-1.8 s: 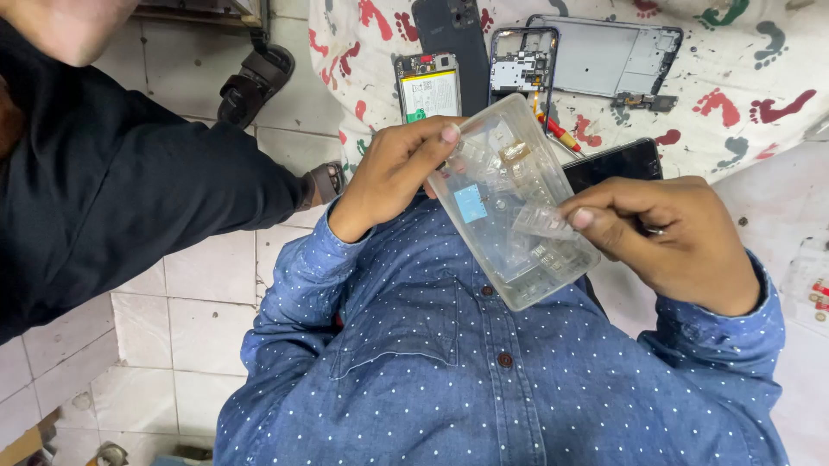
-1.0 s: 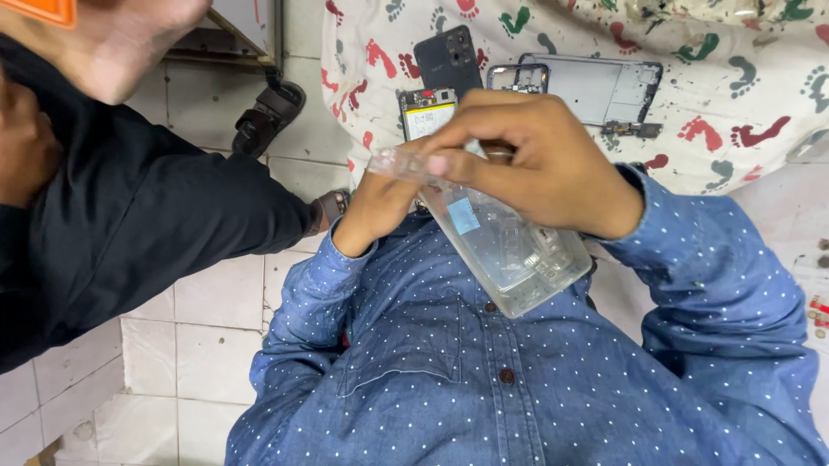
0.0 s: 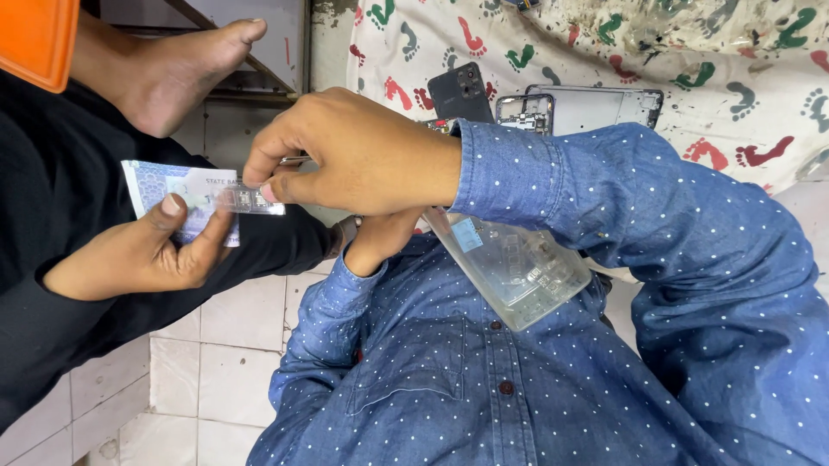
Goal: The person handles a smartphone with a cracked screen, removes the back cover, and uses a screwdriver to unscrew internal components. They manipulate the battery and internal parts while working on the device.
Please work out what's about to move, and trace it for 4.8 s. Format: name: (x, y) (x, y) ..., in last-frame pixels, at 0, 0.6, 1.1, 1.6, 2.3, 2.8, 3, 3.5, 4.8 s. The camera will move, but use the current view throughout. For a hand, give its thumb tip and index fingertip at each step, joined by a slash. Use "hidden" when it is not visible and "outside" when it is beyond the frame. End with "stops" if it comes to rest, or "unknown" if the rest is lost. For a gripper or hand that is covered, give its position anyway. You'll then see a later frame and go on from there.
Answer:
clear plastic parts box: (508, 252) (509, 255) (493, 247) (488, 234) (488, 233) (480, 234) (477, 234) (476, 233) (484, 224)
small clear packet of parts: hidden hidden hidden (480, 215) (478, 221) (468, 250) (466, 250) (467, 252) (469, 242)
metal tweezers: (295, 160) (297, 163) (442, 185) (570, 204) (593, 213) (617, 226) (626, 231) (646, 243) hidden
left hand: (425, 197)/(435, 199) (424, 200)/(429, 189) (429, 176)/(451, 173) (426, 176)/(446, 188) (423, 175)/(446, 191) (419, 174)/(438, 190) (415, 178)/(438, 190) (415, 179)/(444, 165) (414, 166)/(444, 167)
right hand: (271, 197)/(259, 183) (260, 201)/(249, 183) (452, 218)/(467, 182) (502, 213)/(487, 205) (522, 229)/(502, 223) (522, 196)/(515, 179) (554, 198)/(549, 177) (624, 249)/(616, 251) (598, 215)/(611, 241)

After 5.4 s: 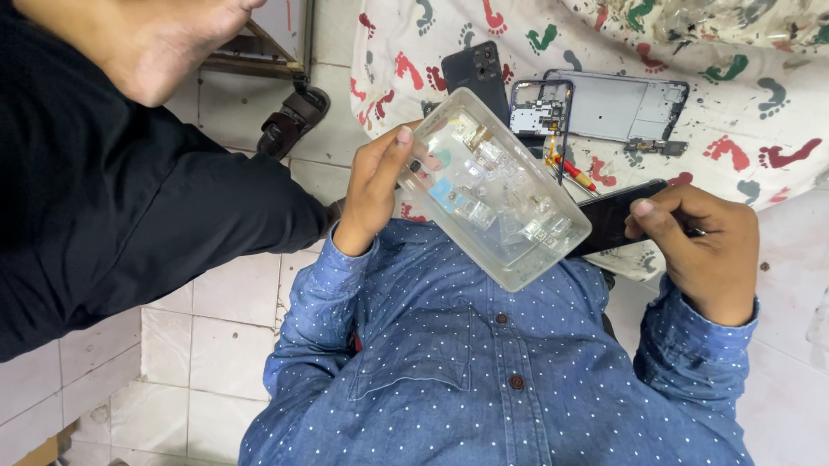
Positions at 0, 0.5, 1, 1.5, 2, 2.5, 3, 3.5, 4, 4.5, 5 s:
clear plastic parts box: (494, 189) (369, 101) outside outside outside hidden hidden hidden hidden hidden hidden
opened phone with exposed battery: (454, 125) (454, 125) (454, 125) (454, 125) (454, 125) (464, 148) (467, 160) (485, 171) (516, 179) (545, 201) (515, 169)
left hand: (401, 134)/(435, 127) (248, 102)/(298, 101) (10, 63)/(16, 43) outside (204, 23)/(223, 19) (456, 151)/(421, 102) (470, 142)/(436, 101) (482, 165)/(482, 114) (502, 179)/(509, 124) (519, 217)/(528, 191) (496, 150)/(478, 83)
right hand: (640, 206)/(638, 226) (659, 209)/(656, 217) (646, 213)/(645, 212) (709, 118)/(689, 111) outside outside (614, 113)/(627, 76) (487, 175)/(484, 143) (507, 193)/(506, 164) (539, 225)/(592, 202) (549, 215)/(584, 136)

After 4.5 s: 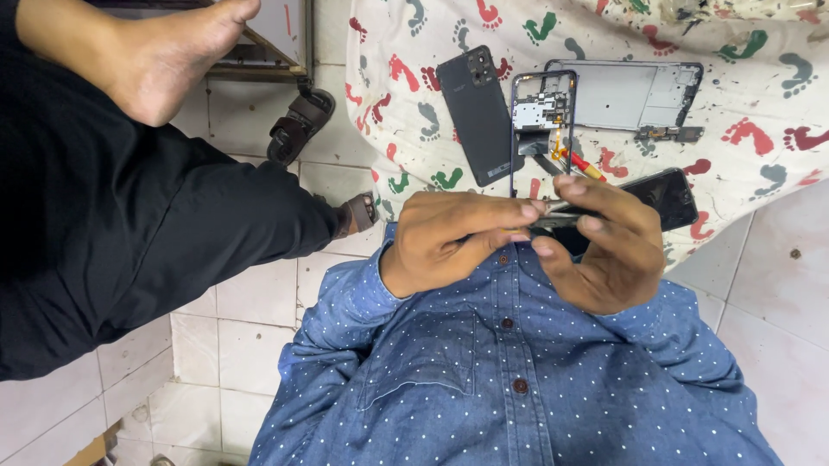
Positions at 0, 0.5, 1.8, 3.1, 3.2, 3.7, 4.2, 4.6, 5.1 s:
opened phone with exposed battery: (538, 220) (506, 182) (477, 177) (458, 167) (434, 158) (433, 169) (439, 166) stops
left hand: (515, 230)/(523, 205) (489, 160)/(468, 90) (431, 146)/(437, 123) (422, 129)/(427, 102) (402, 122)/(403, 96) (407, 140)/(401, 118) (396, 136)/(372, 97) (284, 128)/(295, 122) (317, 132)/(326, 125)
right hand: (538, 236)/(591, 214) (549, 223)/(583, 139) (525, 215)/(542, 151) (529, 204)/(534, 143) (557, 188)/(563, 133) (549, 186)/(552, 149) (533, 182)/(553, 115) (536, 186)/(558, 117) (545, 165)/(567, 107)

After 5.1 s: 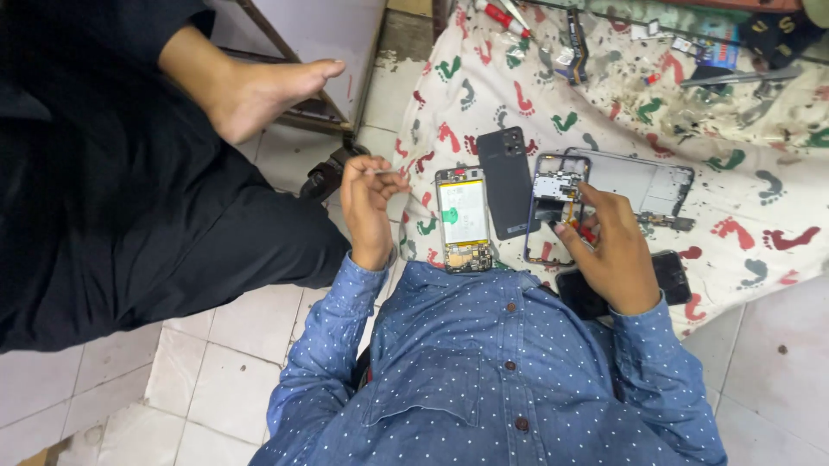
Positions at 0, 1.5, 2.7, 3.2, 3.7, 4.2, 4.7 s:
left hand: (370, 178)/(379, 174) (345, 162)/(334, 140) (247, 166)/(224, 94) (224, 169)/(216, 94) (346, 140)/(339, 88) (399, 158)/(400, 118) (500, 215)/(496, 167)
right hand: (560, 233)/(582, 190) (655, 171)/(687, 128) (683, 245)/(711, 220) (727, 252)/(720, 242) (642, 285)/(655, 246) (635, 294)/(659, 241) (660, 301)/(692, 283)

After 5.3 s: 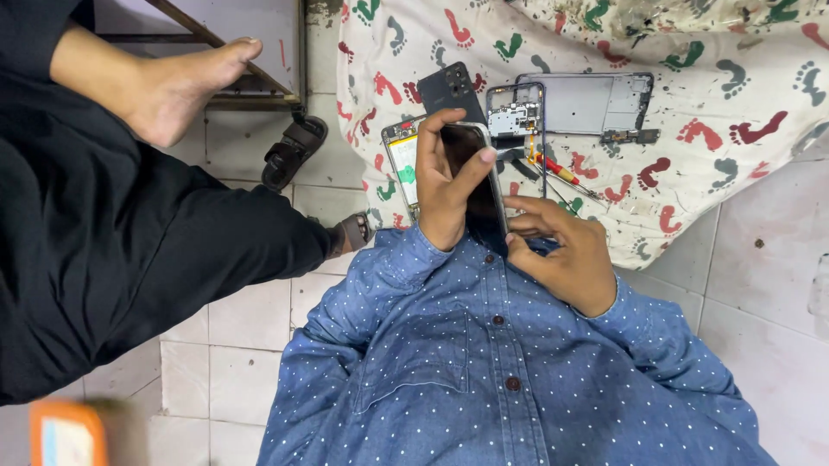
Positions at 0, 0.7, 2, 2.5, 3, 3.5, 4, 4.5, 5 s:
black smartphone with cracked screen: (477, 184) (484, 198) (503, 208) (510, 202) (482, 215) (471, 189) (459, 193) (479, 215) (487, 203)
left hand: (490, 155)/(460, 115) (484, 157)/(476, 137) (510, 191)/(494, 156) (529, 226)/(512, 130) (501, 181)/(482, 90) (471, 154)/(418, 113) (480, 174)/(434, 131) (480, 202)/(475, 149) (504, 226)/(468, 133)
right hand: (512, 241)/(512, 197) (506, 242)/(512, 159) (529, 207)/(529, 155) (542, 230)/(542, 146) (526, 231)/(524, 176) (510, 246)/(522, 214) (499, 255)/(523, 235) (494, 257)/(511, 164) (516, 209)/(503, 177)

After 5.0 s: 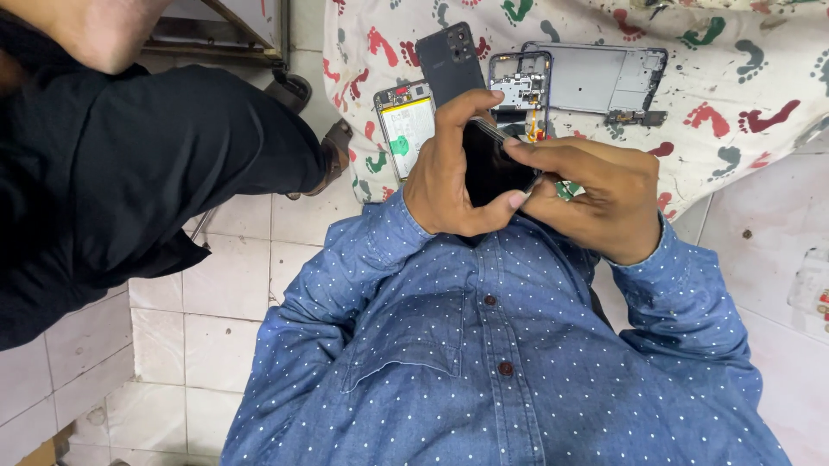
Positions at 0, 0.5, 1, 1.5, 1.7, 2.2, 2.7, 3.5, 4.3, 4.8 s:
black smartphone with cracked screen: (494, 173) (498, 183) (484, 179) (469, 163) (463, 166) (483, 168) (486, 180) (510, 168) (559, 151) (511, 159)
translucent phone back cover: hidden hidden (508, 145) (491, 162) (490, 161) (477, 103) (462, 219) (472, 193) (513, 172) (543, 136)
left hand: (514, 197)/(484, 92) (515, 215)/(507, 117) (514, 194)/(500, 96) (491, 120)/(470, 80) (483, 121)/(465, 82) (443, 105)/(467, 90) (458, 110)/(486, 98) (464, 101)/(488, 97) (494, 67)/(545, 73) (541, 131)/(491, 77)
right hand: (529, 180)/(519, 143) (530, 205)/(539, 141) (537, 180)/(527, 131) (502, 209)/(505, 170) (506, 203)/(499, 182) (500, 191)/(500, 186) (506, 187)/(507, 183) (541, 169)/(536, 173) (592, 160)/(579, 158) (528, 185)/(529, 166)

